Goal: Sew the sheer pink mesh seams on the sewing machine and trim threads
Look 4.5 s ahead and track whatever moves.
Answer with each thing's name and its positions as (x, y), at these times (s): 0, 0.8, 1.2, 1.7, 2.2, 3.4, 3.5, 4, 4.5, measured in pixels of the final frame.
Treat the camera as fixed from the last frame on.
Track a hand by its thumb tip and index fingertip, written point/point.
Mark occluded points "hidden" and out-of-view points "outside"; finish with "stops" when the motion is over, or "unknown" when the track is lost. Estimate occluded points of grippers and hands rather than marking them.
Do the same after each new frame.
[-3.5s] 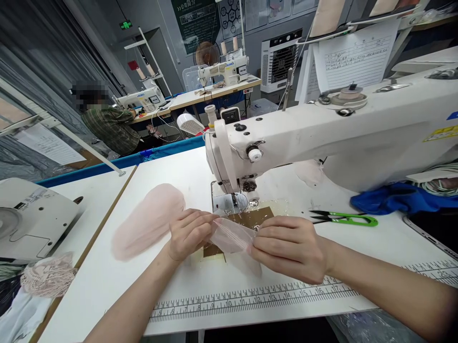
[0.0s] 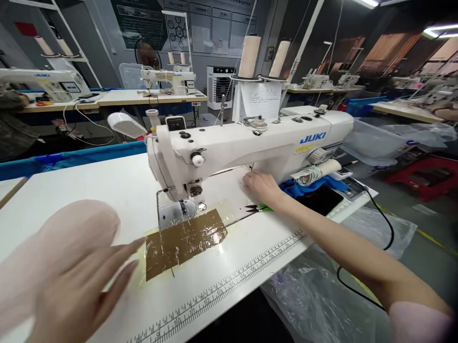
sheer pink mesh piece: (247, 181) (211, 290) (201, 298) (216, 304) (186, 288) (186, 265) stops
left hand: (129, 267)/(139, 249) (184, 255)/(177, 287) (164, 252)/(184, 273) (183, 249)/(186, 271) (181, 239)/(175, 256) (178, 235)/(182, 237) stops
right hand: (252, 181)/(246, 185) (207, 229)/(232, 245) (210, 244)/(219, 260) (217, 245)/(228, 265) (180, 252)/(188, 251) (186, 231)/(186, 232) (186, 231)/(186, 230) (188, 230)/(186, 232) (189, 234)/(186, 232)

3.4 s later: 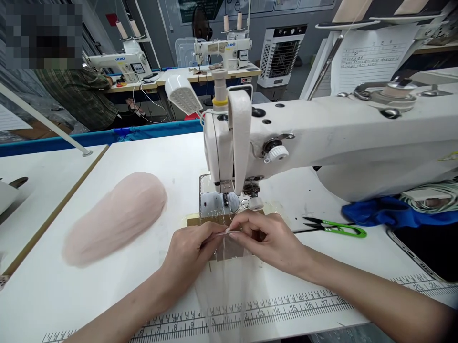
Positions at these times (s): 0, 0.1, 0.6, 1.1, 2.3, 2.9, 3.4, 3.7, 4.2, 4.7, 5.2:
sheer pink mesh piece: (228, 272) (228, 271) (228, 277) (228, 277) (233, 288) (238, 266) (238, 260) (236, 261) (235, 257) (235, 254) (236, 252)
left hand: (221, 233)/(223, 235) (221, 233)/(222, 237) (221, 236)/(226, 236) (223, 237)/(224, 237) (230, 246)/(229, 251) (227, 241)/(234, 232) (227, 237)/(233, 226) (225, 229)/(232, 221) (226, 231)/(231, 216) (226, 227)/(231, 211) (227, 229)/(231, 212)
right hand: (231, 233)/(229, 232) (231, 233)/(229, 229) (233, 232)/(230, 233) (234, 237)/(231, 234) (239, 243)/(235, 244) (234, 217)/(231, 221) (239, 209)/(233, 202) (250, 215)/(233, 213) (246, 220)/(232, 213) (245, 218)/(233, 209) (246, 217)/(234, 208)

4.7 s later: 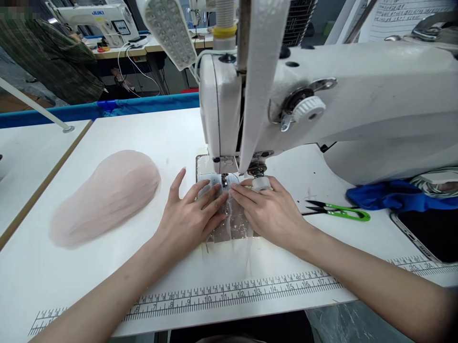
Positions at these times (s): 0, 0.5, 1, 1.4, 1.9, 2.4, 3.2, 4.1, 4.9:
sheer pink mesh piece: (233, 236) (234, 235) (235, 231) (230, 233) (232, 206) (232, 199) (230, 208) (230, 201) (230, 199)
left hand: (224, 210)/(231, 193) (226, 212)/(231, 194) (224, 210)/(229, 191) (227, 264)/(220, 241) (221, 215)/(228, 205) (228, 201)/(209, 220) (221, 230)/(235, 217) (219, 214)/(231, 201) (216, 203)/(218, 206)
right hand: (245, 200)/(232, 191) (246, 200)/(233, 190) (246, 198)/(231, 187) (254, 250)/(256, 248) (251, 208)/(246, 215) (246, 195)/(241, 196) (248, 219)/(240, 227) (246, 204)/(237, 208) (243, 197)/(235, 201)

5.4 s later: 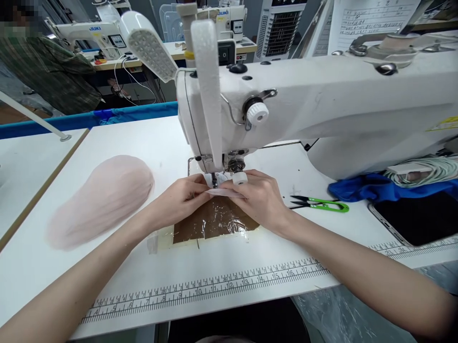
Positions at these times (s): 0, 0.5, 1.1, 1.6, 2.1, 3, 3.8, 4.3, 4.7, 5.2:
sheer pink mesh piece: (218, 191) (218, 197) (216, 196) (216, 190) (216, 190) (214, 188) (214, 184) (208, 191) (213, 207) (217, 207)
left hand: (212, 190)/(209, 206) (208, 214)/(220, 203) (210, 211)/(220, 200) (206, 201)/(219, 189) (205, 207)/(218, 197) (204, 199)/(216, 191) (205, 195)/(216, 186) (215, 210)/(213, 198) (201, 199)/(212, 193) (212, 209)/(219, 194)
right hand: (222, 188)/(223, 188) (231, 204)/(224, 213) (231, 202)/(222, 208) (230, 192)/(222, 197) (230, 198)/(220, 198) (230, 191)/(222, 193) (232, 189)/(220, 189) (240, 190)/(222, 189) (238, 198)/(218, 200) (223, 202)/(221, 190)

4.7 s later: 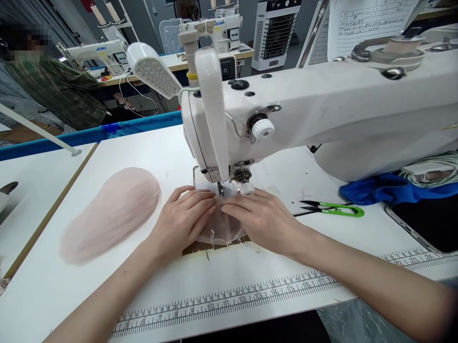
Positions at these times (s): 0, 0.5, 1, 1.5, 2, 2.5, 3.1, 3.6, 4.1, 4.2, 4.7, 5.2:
sheer pink mesh piece: (220, 217) (225, 217) (225, 216) (225, 216) (225, 217) (225, 215) (225, 216) (225, 215) (225, 210) (225, 210) (223, 202) (222, 198)
left hand: (209, 210)/(219, 203) (220, 219)/(226, 203) (225, 221)/(226, 201) (225, 220)/(225, 200) (232, 252)/(228, 211) (216, 227)/(225, 211) (212, 227)/(225, 208) (212, 224)/(226, 207) (216, 222)/(226, 208) (215, 223)/(225, 210) (215, 219)/(224, 204) (213, 216)/(223, 203)
right hand: (246, 207)/(225, 210) (230, 211)/(228, 199) (230, 210)/(226, 199) (230, 209)/(227, 197) (233, 210)/(226, 203) (235, 217)/(231, 222) (238, 219)/(233, 227) (238, 218)/(234, 225) (236, 214)/(230, 217) (237, 213)/(230, 217) (237, 210)/(227, 211) (236, 206)/(226, 208)

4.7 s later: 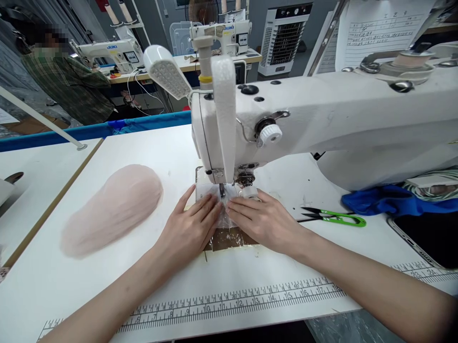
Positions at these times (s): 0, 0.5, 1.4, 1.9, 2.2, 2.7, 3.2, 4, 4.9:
sheer pink mesh piece: (225, 204) (224, 199) (222, 197) (222, 193) (221, 193) (205, 221) (226, 246) (226, 251) (232, 259)
left hand: (216, 221)/(225, 206) (213, 217)/(225, 205) (220, 221)/(223, 205) (219, 214)/(222, 196) (218, 208)/(219, 190) (238, 272)/(240, 253) (210, 217)/(199, 211) (214, 218)/(213, 224) (221, 229)/(217, 227)
right hand: (238, 213)/(228, 213) (237, 208)/(227, 209) (241, 209)/(229, 206) (242, 204)/(228, 198) (243, 204)/(228, 199) (232, 228)/(213, 223) (252, 204)/(244, 209) (237, 218)/(236, 210) (232, 221)/(229, 224)

